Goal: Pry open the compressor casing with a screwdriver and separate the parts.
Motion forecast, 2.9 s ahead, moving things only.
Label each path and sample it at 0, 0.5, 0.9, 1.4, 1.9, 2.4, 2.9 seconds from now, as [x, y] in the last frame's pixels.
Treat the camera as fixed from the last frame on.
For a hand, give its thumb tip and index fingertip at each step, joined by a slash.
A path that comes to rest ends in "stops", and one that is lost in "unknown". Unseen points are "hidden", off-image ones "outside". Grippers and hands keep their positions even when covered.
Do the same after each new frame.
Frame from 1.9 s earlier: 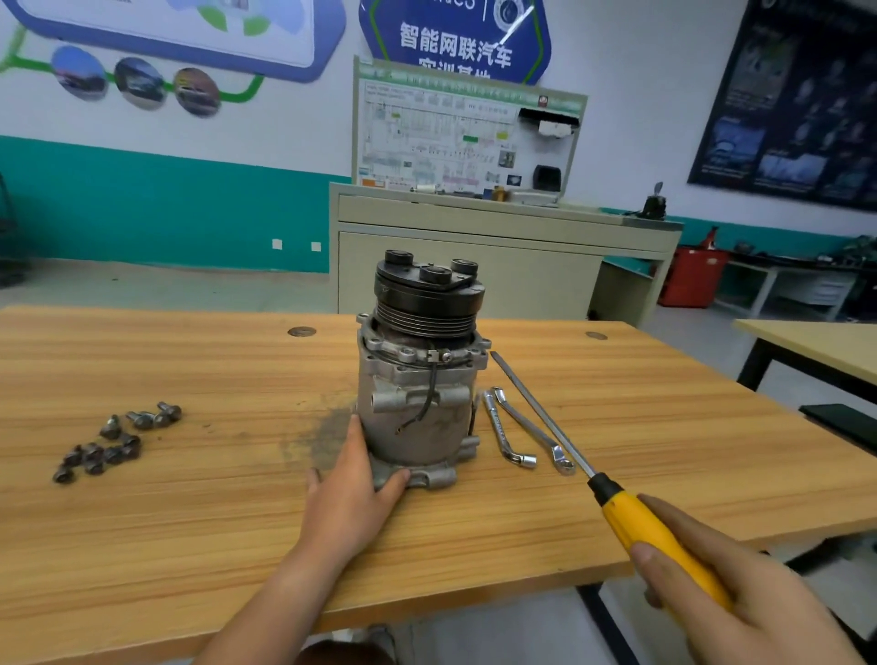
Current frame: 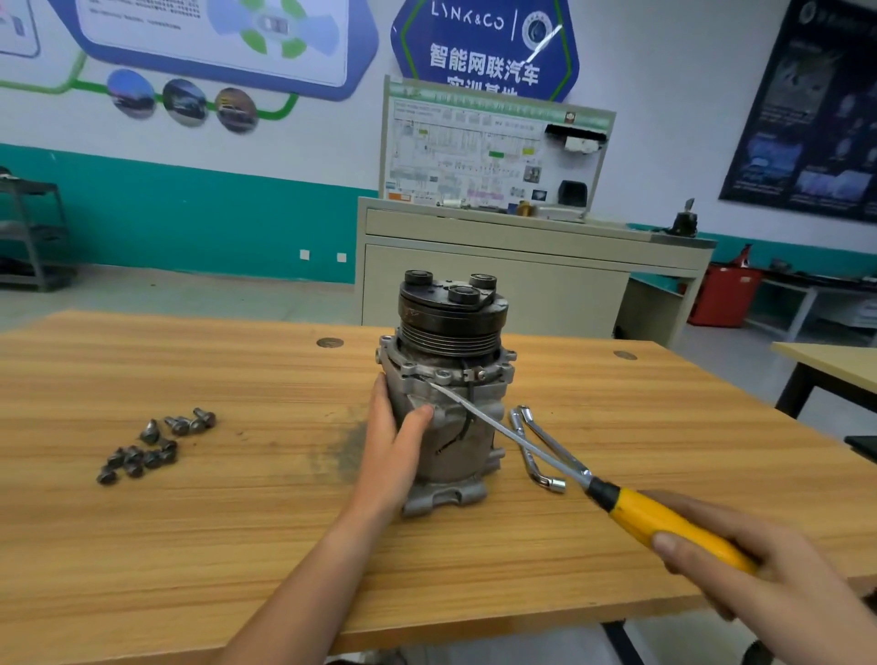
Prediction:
yellow-handled screwdriver: hidden hidden hidden [597, 449] [643, 480] stops

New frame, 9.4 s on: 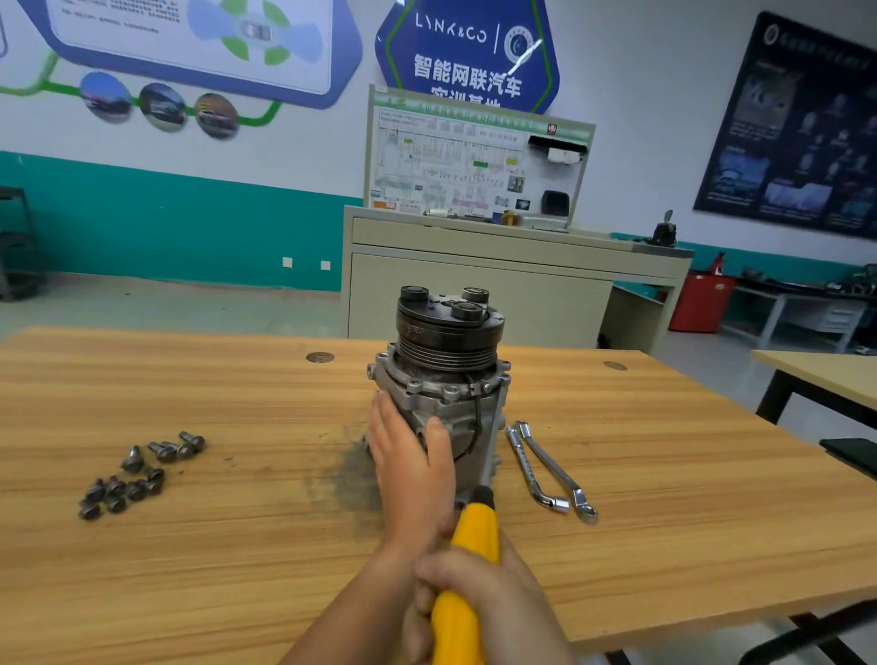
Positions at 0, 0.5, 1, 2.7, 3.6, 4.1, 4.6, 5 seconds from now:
yellow-handled screwdriver: hidden [546, 493] hidden hidden [547, 483] [507, 512] [507, 505] [496, 540]
grey metal compressor casing: [445, 432] [426, 436] [426, 442] stops
black pulley and front cover assembly: [448, 340] [432, 340] [436, 341] [428, 343] stops
left hand: [431, 418]/[384, 379] [439, 414]/[369, 381] [360, 358]/[384, 359] [352, 396]/[364, 379] [377, 401]/[366, 381] [383, 403]/[345, 376] [382, 402]/[335, 371] [382, 402]/[337, 367]

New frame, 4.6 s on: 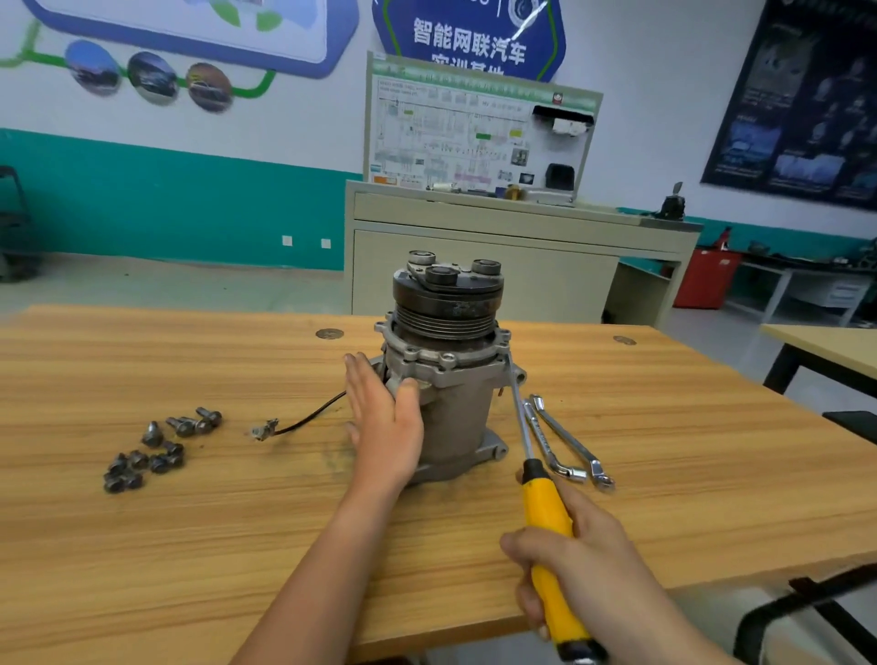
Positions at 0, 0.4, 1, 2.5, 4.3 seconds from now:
yellow-handled screwdriver: [534, 472] [522, 506] [623, 488] [565, 434] hidden
left hand: [401, 374]/[352, 344] [401, 374]/[354, 340] [398, 374]/[351, 343] [375, 373]/[376, 414] unknown
right hand: [495, 544]/[499, 475] [471, 589]/[473, 507] [688, 567]/[639, 550] [567, 420]/[544, 433] unknown

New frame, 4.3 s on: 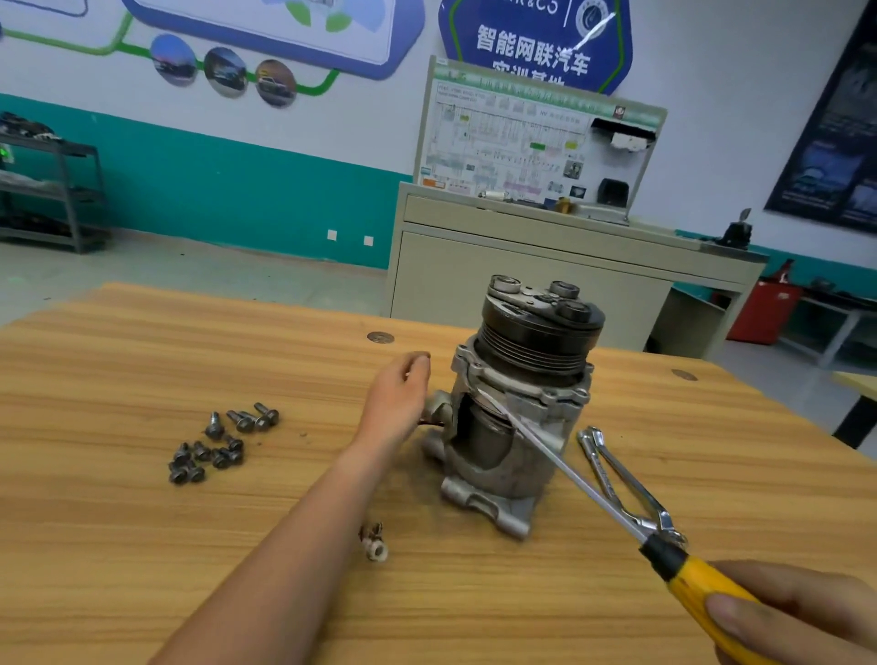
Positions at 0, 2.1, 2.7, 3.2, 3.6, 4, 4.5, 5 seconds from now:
yellow-handled screwdriver: hidden hidden [720, 490] [715, 505] [798, 476] [694, 488] stops
black pulley and front cover assembly: hidden [550, 341] [549, 339] [549, 339] [549, 339] [544, 337] [559, 301] [537, 264]

